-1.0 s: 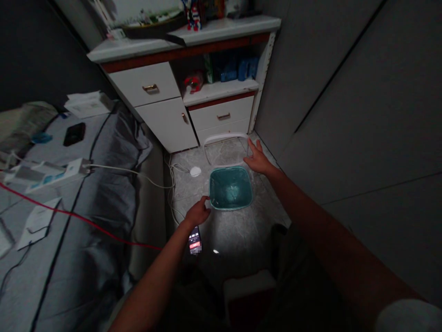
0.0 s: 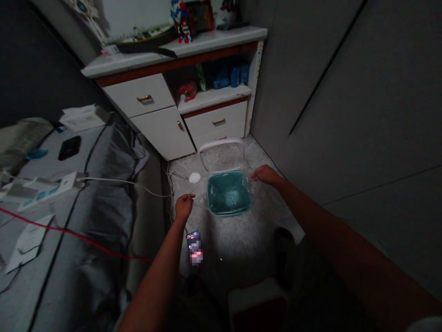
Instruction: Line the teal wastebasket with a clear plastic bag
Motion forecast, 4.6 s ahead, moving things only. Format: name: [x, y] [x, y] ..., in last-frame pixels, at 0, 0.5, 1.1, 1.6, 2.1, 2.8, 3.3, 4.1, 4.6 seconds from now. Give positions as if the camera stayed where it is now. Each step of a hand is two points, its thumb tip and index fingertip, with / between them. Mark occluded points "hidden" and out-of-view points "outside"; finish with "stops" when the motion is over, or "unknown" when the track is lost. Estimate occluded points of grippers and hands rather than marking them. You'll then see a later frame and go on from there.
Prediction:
clear plastic bag: [227, 192] [222, 195] [265, 297] outside [238, 266] [236, 238] [236, 238] [234, 234] [234, 234]
white wastebasket rim ring: [222, 155] [222, 155] [222, 155] [222, 155] [222, 155] [222, 155] [222, 155] [222, 155] [225, 171]
left hand: [190, 197]/[195, 197] [176, 191]/[180, 191] [89, 315]/[107, 279] [77, 327]/[106, 277] [188, 224]/[193, 223] [195, 217]/[198, 208] [196, 216]/[196, 208] [192, 202]/[188, 193] [194, 202]/[190, 195]
right hand: [253, 177]/[250, 179] [263, 164]/[257, 163] [354, 207]/[321, 179] [355, 257]/[321, 225] [274, 229]/[270, 217] [273, 215]/[264, 201] [271, 211]/[266, 203] [250, 161]/[253, 146] [250, 170]/[248, 163]

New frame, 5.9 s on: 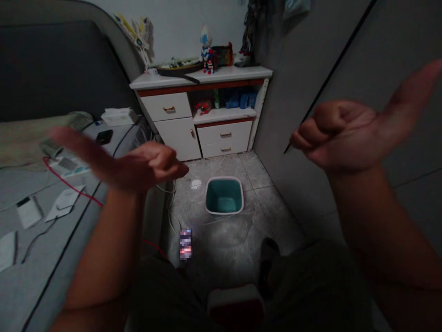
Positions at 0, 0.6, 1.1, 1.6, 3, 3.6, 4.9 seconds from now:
white wastebasket rim ring: [224, 196] [224, 196] [224, 196] [223, 194] [223, 162] stops
right hand: [364, 65]/[314, 129] [254, 132]/[257, 149] [235, 210]/[236, 212] [235, 216]/[231, 218] [243, 164]/[239, 160] [257, 219]/[261, 220] [265, 226]/[268, 227]

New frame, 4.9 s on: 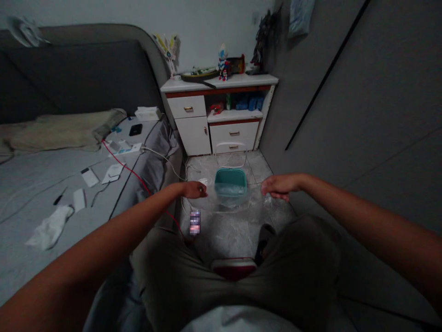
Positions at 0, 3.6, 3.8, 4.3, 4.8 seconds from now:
clear plastic bag: [233, 201] [228, 183] stops
left hand: [207, 195]/[205, 194] [211, 182]/[213, 178] [208, 183]/[208, 180] [215, 184]/[220, 185] [213, 191]/[214, 191]

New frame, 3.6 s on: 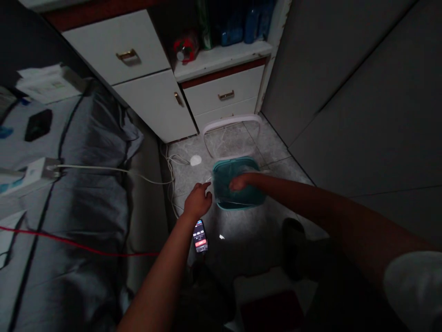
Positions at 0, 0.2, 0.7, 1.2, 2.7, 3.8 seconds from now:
left hand: [208, 192]/[210, 183] [204, 195]/[203, 186] [216, 197]/[223, 193] [214, 204]/[216, 203] [209, 189]/[204, 183] [208, 164]/[209, 167]

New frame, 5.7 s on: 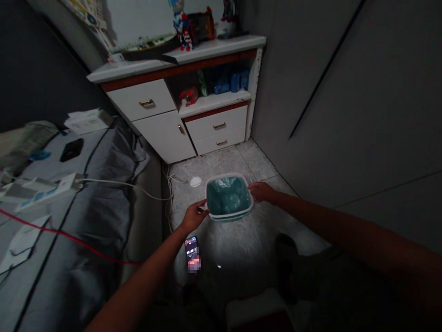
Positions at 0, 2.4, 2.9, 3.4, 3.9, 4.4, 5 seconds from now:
left hand: [209, 209]/[209, 199] [210, 216]/[207, 200] [211, 216]/[207, 200] [211, 215]/[207, 201] [211, 215]/[207, 201] [211, 215]/[207, 200] [216, 237]/[208, 242]

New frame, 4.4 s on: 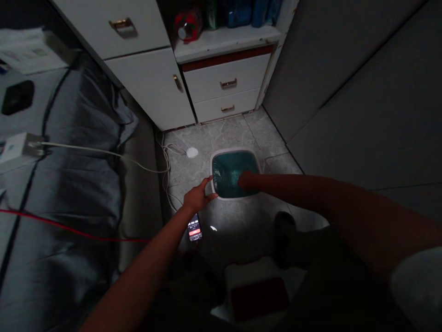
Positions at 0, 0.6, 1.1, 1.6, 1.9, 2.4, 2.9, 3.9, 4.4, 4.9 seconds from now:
white wastebasket rim ring: [235, 173] [235, 173] [235, 173] [235, 173] [235, 173] [235, 173] [236, 175] [231, 126] stops
left hand: [216, 194]/[210, 178] [224, 221]/[216, 227] [222, 203]/[219, 203] unknown

